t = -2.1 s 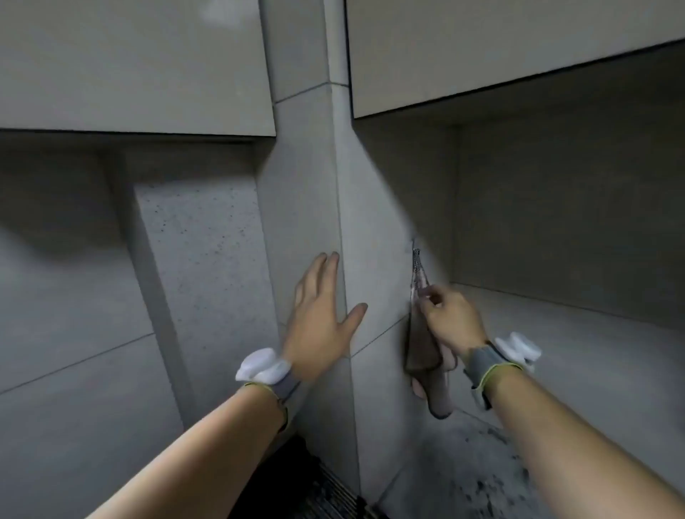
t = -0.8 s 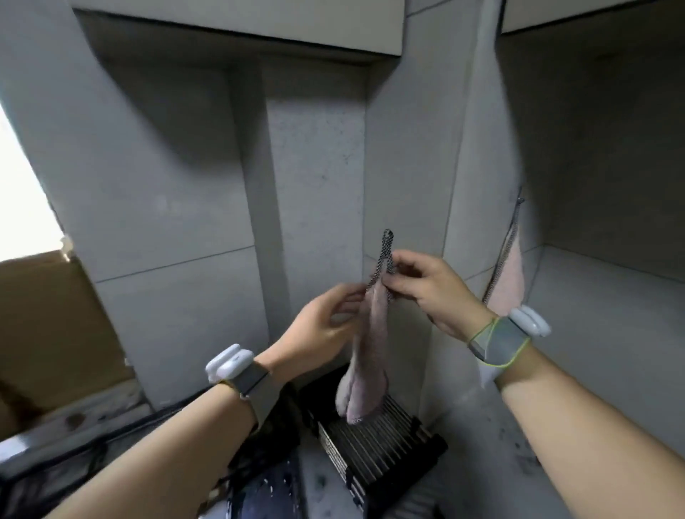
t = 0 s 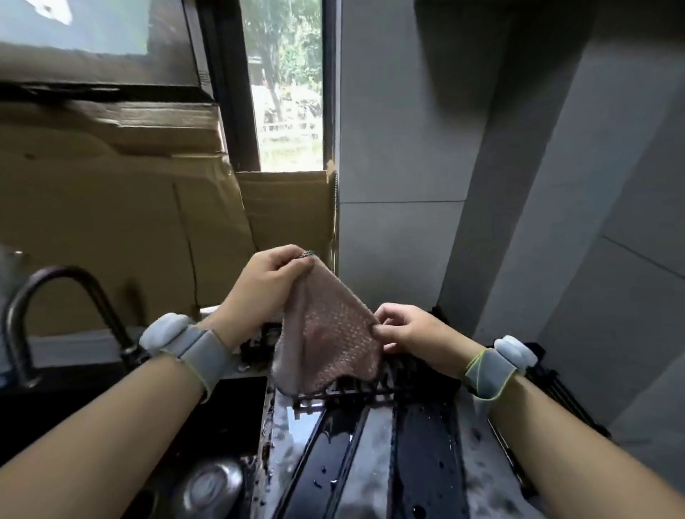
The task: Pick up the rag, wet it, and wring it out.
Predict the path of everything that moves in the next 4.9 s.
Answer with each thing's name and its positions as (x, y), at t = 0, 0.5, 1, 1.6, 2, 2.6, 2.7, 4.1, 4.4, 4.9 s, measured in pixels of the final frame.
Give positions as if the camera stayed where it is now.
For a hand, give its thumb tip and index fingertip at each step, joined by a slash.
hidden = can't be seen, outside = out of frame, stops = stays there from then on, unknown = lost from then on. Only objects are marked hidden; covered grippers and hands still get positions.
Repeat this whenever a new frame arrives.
pink dish rag: (324, 332) (342, 385) (355, 441) outside outside (318, 477) (329, 488) (202, 466) (197, 467) (196, 452)
left hand: (313, 258)/(318, 269) (322, 343)/(314, 339) (307, 387)/(306, 400) outside outside (298, 481)/(313, 472) (305, 503)/(307, 487) (214, 471)/(208, 450) (193, 498)/(186, 440) (176, 476)/(179, 463)
right hand: (367, 332)/(370, 332) (358, 329)/(357, 331) (365, 381)/(356, 377) outside outside (353, 452)/(344, 434) (366, 461)/(356, 443) outside/(198, 450) (195, 484)/(196, 452) (189, 446)/(191, 444)

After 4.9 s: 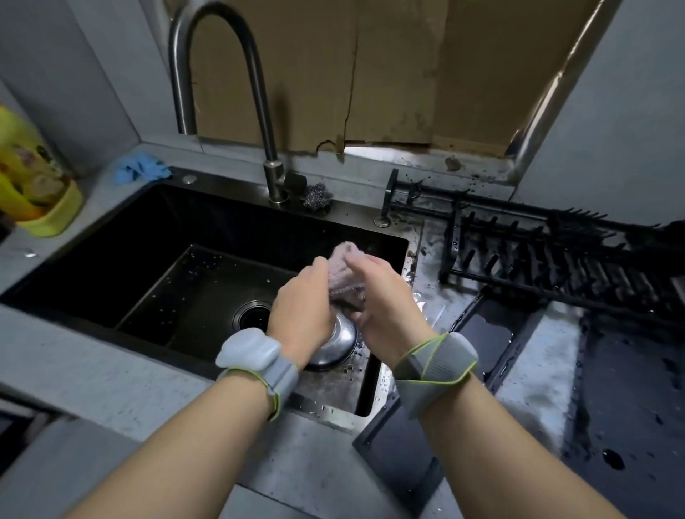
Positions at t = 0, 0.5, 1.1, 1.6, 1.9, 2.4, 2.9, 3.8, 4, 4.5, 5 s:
pink dish rag: (344, 273) (330, 306) (338, 274) (324, 302) (327, 294) (349, 280) (329, 300) (349, 280) (346, 284) (332, 289) (330, 288)
left hand: (317, 290)/(323, 278) (325, 326)/(334, 331) (325, 288)/(323, 284) (308, 284)/(325, 313) (335, 293)/(316, 306) (321, 301)/(327, 288) (308, 285)/(324, 313) (314, 300)/(323, 285) (336, 291)/(324, 288) (315, 275)/(327, 305) (333, 271)/(330, 297)
right hand: (341, 261)/(339, 262) (362, 284)/(367, 271) (343, 268)/(337, 275) (348, 287)/(358, 272) (348, 267)/(362, 263) (337, 259)/(340, 271) (354, 283)/(361, 271) (334, 254)/(333, 266) (349, 276)/(349, 252) (355, 266)/(366, 260) (358, 260)/(368, 253)

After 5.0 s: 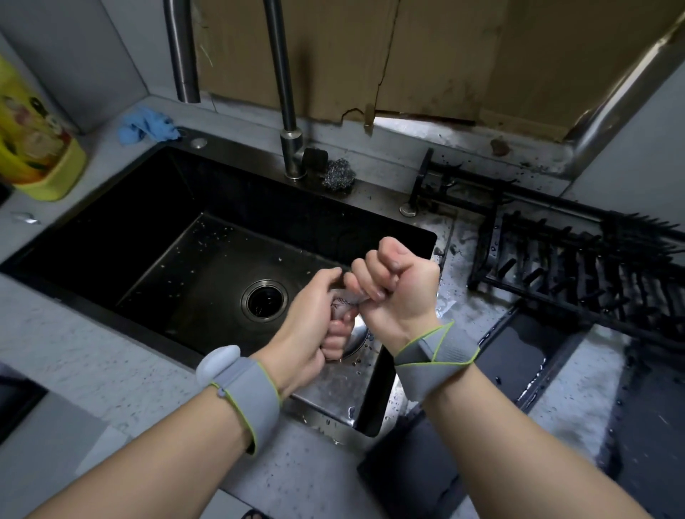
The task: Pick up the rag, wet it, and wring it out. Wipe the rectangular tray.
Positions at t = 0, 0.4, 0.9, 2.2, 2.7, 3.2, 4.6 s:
pink dish rag: (346, 303) (365, 281) (341, 300) (404, 345) outside (643, 450) outside
left hand: (350, 278)/(346, 312) (338, 283)/(343, 274) (328, 275)/(331, 311) (381, 324)/(391, 359) outside/(533, 518) (610, 448)/(606, 445) outside
right hand: (382, 274)/(394, 268) (372, 265)/(364, 267) (367, 281)/(377, 270) (401, 334)/(391, 317) outside/(588, 496) (663, 454)/(653, 443) outside

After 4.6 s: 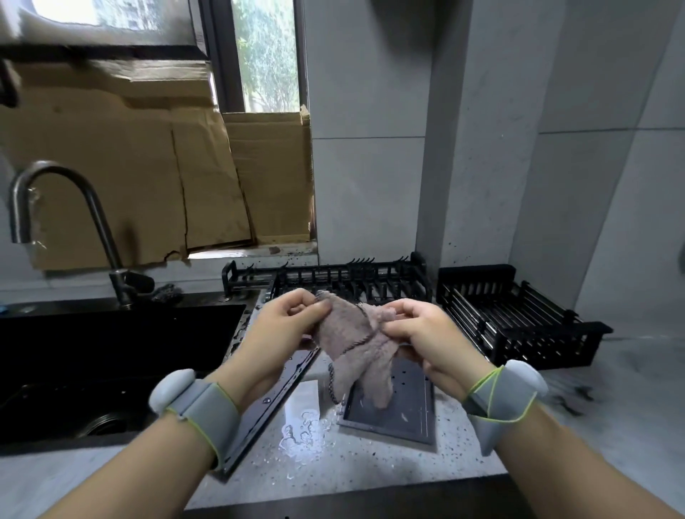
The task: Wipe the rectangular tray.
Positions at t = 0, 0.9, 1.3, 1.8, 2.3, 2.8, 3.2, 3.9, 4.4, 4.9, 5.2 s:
pink dish rag: (359, 345) (305, 344) (345, 397) (262, 442) (197, 495) (258, 416) (235, 420) (278, 412) (221, 378) (283, 340) (318, 355)
long narrow dark rectangular tray: (287, 375) (287, 375) (287, 375) (276, 376) (270, 389) (240, 376) (224, 386) (256, 372) (263, 350) (268, 322) (283, 350)
left hand: (332, 304)/(322, 317) (303, 327)/(308, 308) (258, 400)/(245, 387) (244, 476)/(211, 417) outside/(181, 454) (119, 460)/(127, 451) (109, 460)/(123, 449) (205, 429)/(195, 385) (143, 389)/(150, 350) (172, 331)/(168, 333) (187, 381)/(182, 376)
right hand: (383, 332)/(374, 318) (296, 322)/(309, 309) (339, 368)/(335, 354) (255, 412)/(235, 401) (198, 468)/(174, 460) (258, 382)/(237, 372) (234, 389)/(211, 382) (244, 378)/(237, 377) (216, 358)/(213, 357) (235, 310)/(227, 311) (250, 343)/(252, 342)

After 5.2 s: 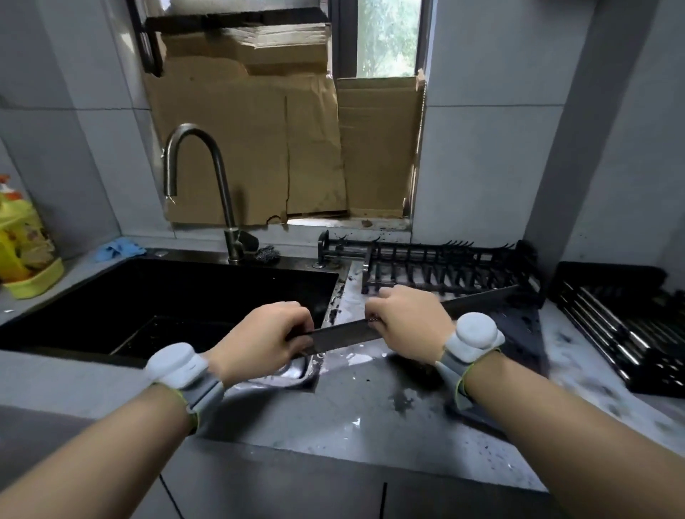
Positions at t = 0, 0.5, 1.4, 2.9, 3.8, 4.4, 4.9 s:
pink dish rag: (435, 339) (514, 384) (303, 437) (323, 442) (310, 432) (311, 420) (297, 438)
long narrow dark rectangular tray: (385, 326) (430, 371) (431, 376) (432, 377) (435, 373) stops
left hand: (310, 340)/(307, 335) (423, 399)/(410, 384) (307, 459)/(300, 402) (308, 470)/(303, 388) (313, 469)/(292, 368) (314, 470)/(282, 362) (315, 480)/(286, 362)
right hand: (368, 315)/(367, 314) (482, 342)/(497, 338) (287, 442)/(284, 439) (319, 436)/(307, 436) (313, 417)/(293, 409) (302, 396)/(287, 394) (287, 419)/(277, 418)

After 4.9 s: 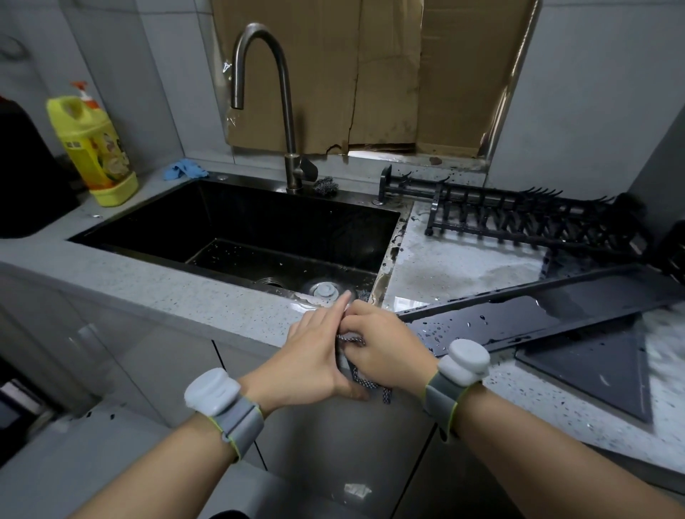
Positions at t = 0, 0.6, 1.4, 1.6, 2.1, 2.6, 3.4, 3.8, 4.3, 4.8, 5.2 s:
pink dish rag: (355, 358) (361, 338) (379, 335) (394, 343) (414, 348) (441, 366) (402, 345) (375, 339) (422, 326) (421, 330) (461, 342)
left hand: (374, 397)/(349, 286) (377, 390)/(350, 287) (398, 383)/(372, 323) (400, 384)/(376, 330) (399, 384)/(373, 326) (402, 380)/(374, 322) (404, 388)/(378, 325) (400, 387)/(380, 323) (400, 384)/(375, 319) (401, 384)/(375, 316) (400, 383)/(375, 314)
right hand: (347, 339)/(337, 337) (359, 328)/(353, 321) (376, 326)/(365, 318) (392, 335)/(378, 322) (411, 339)/(397, 321) (442, 359)/(423, 348) (393, 323)/(390, 314) (367, 334)/(377, 334) (421, 321)/(421, 320) (427, 325)/(409, 320) (475, 340)/(451, 331)

